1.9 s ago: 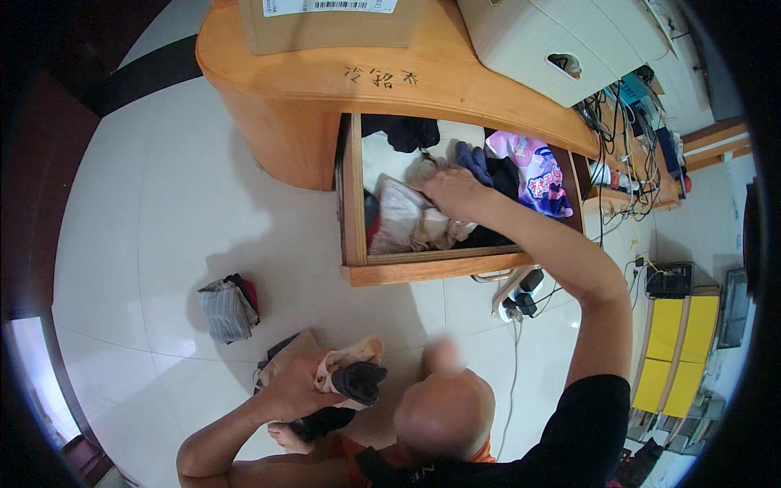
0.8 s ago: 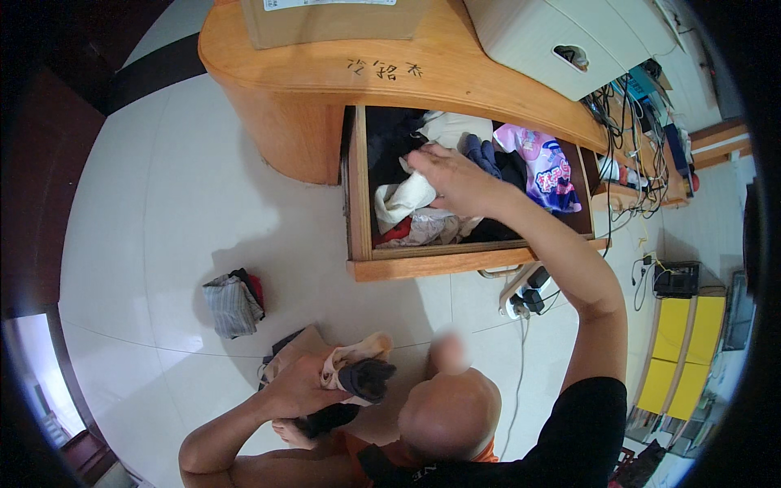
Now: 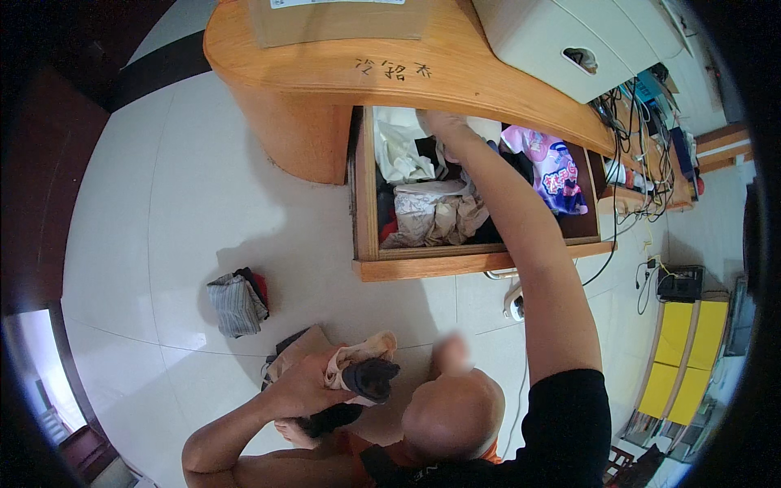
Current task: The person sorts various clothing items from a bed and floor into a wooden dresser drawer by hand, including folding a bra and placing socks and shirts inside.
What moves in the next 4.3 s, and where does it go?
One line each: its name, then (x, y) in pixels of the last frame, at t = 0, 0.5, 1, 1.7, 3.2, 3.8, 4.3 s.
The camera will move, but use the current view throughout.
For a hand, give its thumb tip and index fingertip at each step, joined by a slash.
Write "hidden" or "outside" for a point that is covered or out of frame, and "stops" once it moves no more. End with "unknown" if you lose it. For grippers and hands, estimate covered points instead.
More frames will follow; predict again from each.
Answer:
beige and dark underwear bundle: (365, 368) (323, 385) (274, 419) (296, 422) (291, 390) (227, 401) (411, 383)
stacked black and beige bras: (311, 378) (311, 378) (311, 378) (323, 390) (338, 381) (347, 414) (420, 179)
left hand: (357, 398)/(360, 356) (321, 420)/(332, 389) (270, 435)/(279, 411) (304, 432)/(304, 404) (295, 410)/(295, 365) (223, 426)/(239, 388) (386, 430)/(451, 274)
right hand: (413, 95)/(421, 74) (428, 165)/(407, 143) (322, 365)/(292, 337) (322, 378)/(302, 355) (330, 366)/(309, 345) (390, 378)/(343, 359) (453, 143)/(434, 130)

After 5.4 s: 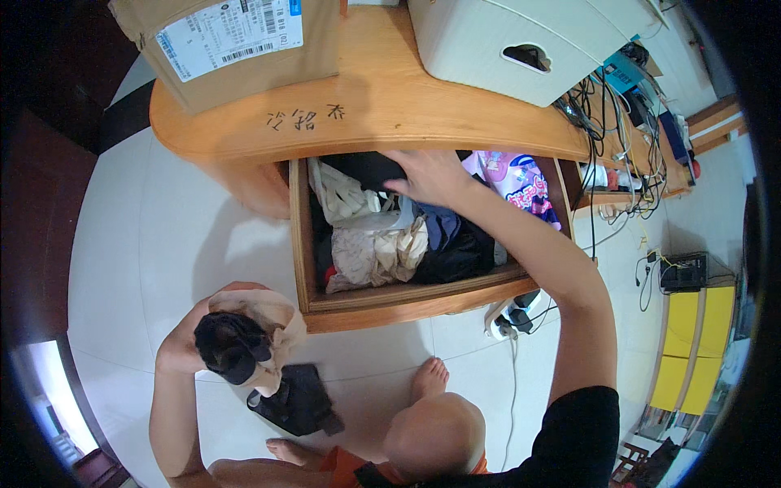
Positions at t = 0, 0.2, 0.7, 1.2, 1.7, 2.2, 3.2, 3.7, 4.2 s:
beige and dark underwear bundle: (246, 339) (229, 346) (211, 404) (291, 442) (284, 434) (286, 405) (313, 232) (345, 243) (355, 273)
stacked black and beige bras: (366, 168) (341, 165) (360, 156) stops
dark gray bra: (297, 399) (297, 399) (297, 399) (296, 399) (298, 405) (259, 379) (508, 208) (511, 212) (499, 233)
left hand: (224, 371)/(254, 292) (203, 379)/(222, 312) (209, 421)/(204, 387) (290, 449)/(292, 431) (274, 448)/(291, 424) (262, 370)/(277, 353) (315, 284)/(309, 225) (339, 257)/(344, 222) (350, 287)/(350, 247)
right hand: (379, 178)/(371, 138) (322, 164)/(326, 126) (317, 281)/(295, 244) (307, 391)/(295, 367) (295, 407)/(279, 385) (289, 419)/(249, 413) (584, 273)/(532, 188) (548, 214)/(534, 200) (526, 217)/(516, 211)

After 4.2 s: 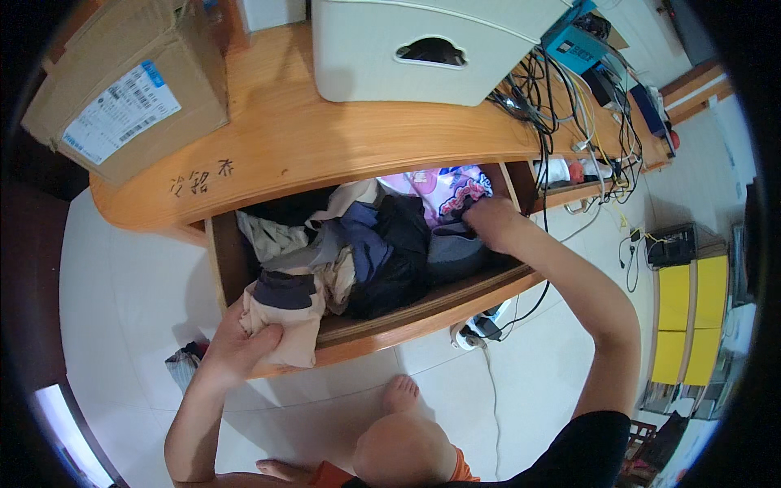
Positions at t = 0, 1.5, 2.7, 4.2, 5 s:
beige and dark underwear bundle: (287, 315) (272, 229) hidden (264, 259) (264, 259)
black underwear: (397, 256) (521, 250) (165, 267) (139, 281) (257, 430)
navy blue underwear: (364, 238) (364, 238) (364, 238) (410, 238) (255, 464)
left hand: (281, 330)/(282, 288) (258, 217)/(251, 190) (161, 215)/(161, 156) (92, 247)/(123, 213) (272, 428)/(295, 409)
right hand: (485, 228)/(473, 222) (625, 198)/(602, 177) (315, 176)/(300, 104) (450, 213)/(435, 182) (293, 353)/(240, 332)

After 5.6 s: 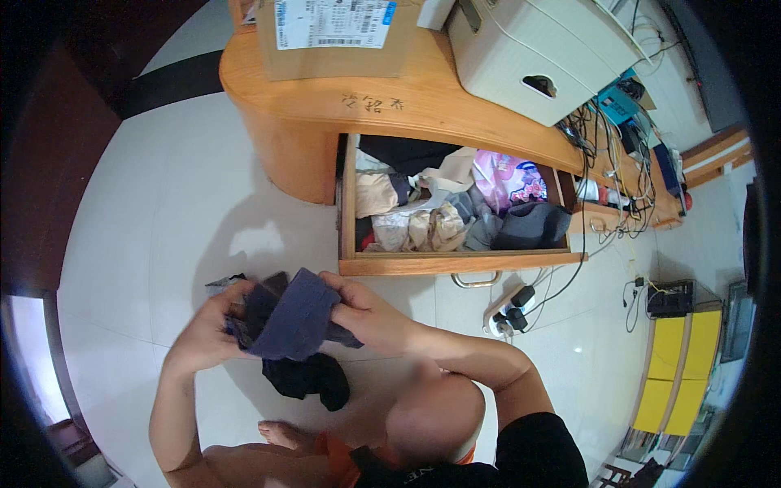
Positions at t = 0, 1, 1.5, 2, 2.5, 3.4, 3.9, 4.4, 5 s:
navy blue underwear: (290, 317) (288, 323) (276, 335) (289, 320) (286, 315) (325, 358) stops
cream and lace underwear bunch: (420, 228) (420, 228) (420, 228) (420, 228) (420, 228) (420, 228) (407, 226) (482, 223) (441, 228)
red underwear: (367, 240) (367, 240) (367, 240) (367, 240) (367, 240) (367, 240) (367, 240) (367, 240) (416, 224)
left hand: (269, 345)/(262, 292) (276, 342)/(261, 289) (265, 302)/(294, 298) (279, 316)/(293, 318) (281, 316)/(296, 317) (330, 364)/(334, 347) (337, 361)/(338, 343) (339, 358)/(341, 342) (336, 362)/(337, 348)
right hand: (319, 306)/(297, 287) (305, 338)/(290, 301) (299, 391)/(275, 361) (302, 348)/(296, 329) (305, 361)/(289, 323) (472, 230)/(456, 221) (414, 241)/(393, 239) (516, 248)/(501, 240) (447, 243)/(425, 241)

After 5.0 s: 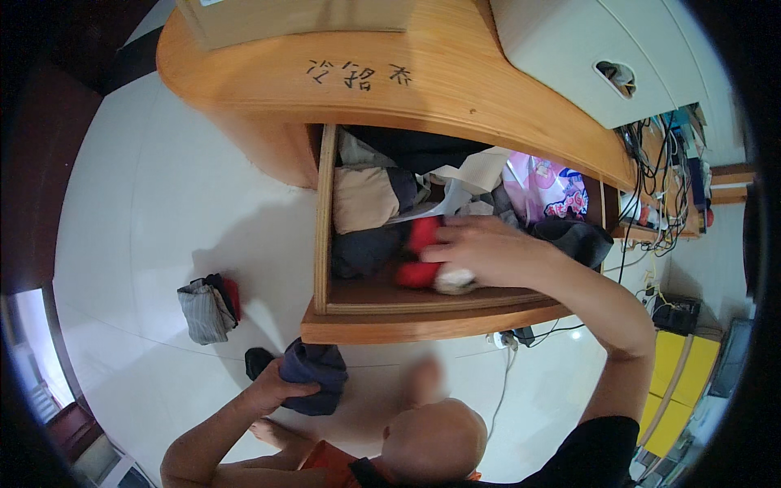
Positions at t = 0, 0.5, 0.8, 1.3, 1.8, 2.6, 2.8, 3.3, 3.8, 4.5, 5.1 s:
beige and dark underwear bundle: (372, 198) (372, 198) (372, 198) (372, 198) (372, 198) (372, 198) (372, 198) (372, 198) (382, 187) (452, 193) (421, 255)
black underwear: (257, 361) (257, 361) (257, 361) (257, 361) (257, 361) (257, 361) (257, 361) (257, 361) (257, 361) (257, 361) (296, 376)
navy blue underwear: (314, 376) (316, 373) (310, 375) (311, 375) (331, 356) (424, 260) (447, 237) (420, 260) (376, 263) (365, 274) (365, 274)
cream and lace underwear bunch: (456, 278) (528, 220) (547, 238) stops
red underwear: (421, 253) (490, 240) (520, 261) stops
slate blue underwear: (364, 251) (364, 251) (364, 251) (444, 254) (480, 271) stops
translucent plastic bag: (442, 204) (442, 204) (442, 204) (442, 204) (415, 228) (477, 204) (478, 196) (474, 209) stops
right hand: (461, 261)/(433, 258) (511, 257)/(496, 245) (463, 269)/(434, 253) (466, 269)/(449, 264) (463, 244)/(441, 220) (514, 210)/(502, 191) (512, 213)/(499, 190) (436, 253)/(411, 229) (401, 243)/(373, 243) (491, 299)/(459, 241) (454, 256)/(427, 248)

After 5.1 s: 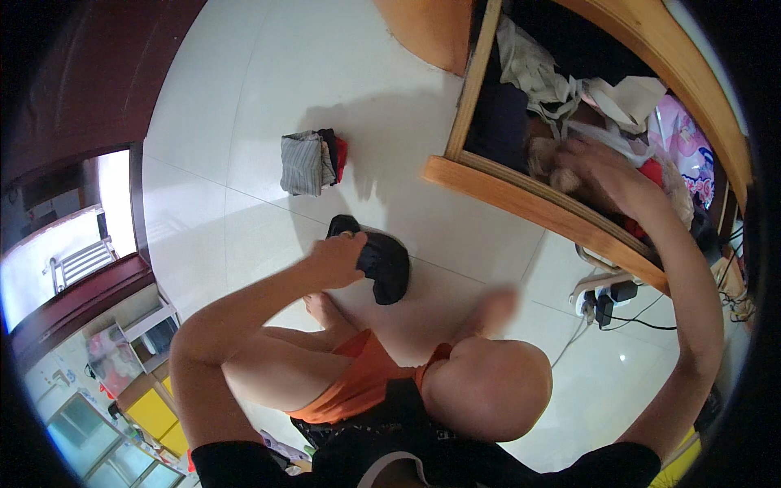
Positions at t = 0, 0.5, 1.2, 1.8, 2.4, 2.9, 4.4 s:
beige and dark underwear bundle: (552, 163) (566, 166) (599, 156) stops
black underwear: (376, 256) (377, 284) (649, 33) (546, 148) (521, 141) stops
folded gray striped underwear stack: (306, 162) (306, 162) (306, 162) (306, 162) (306, 162) (321, 162) (661, 138)
left hand: (359, 273)/(357, 245) (365, 291)/(374, 274) (642, 27)/outside (513, 149)/(510, 145) (438, 90)/(452, 90) (326, 165)/(317, 155) (619, 121)/(609, 130)
right hand: (581, 181)/(559, 160) (592, 203)/(571, 155) unknown

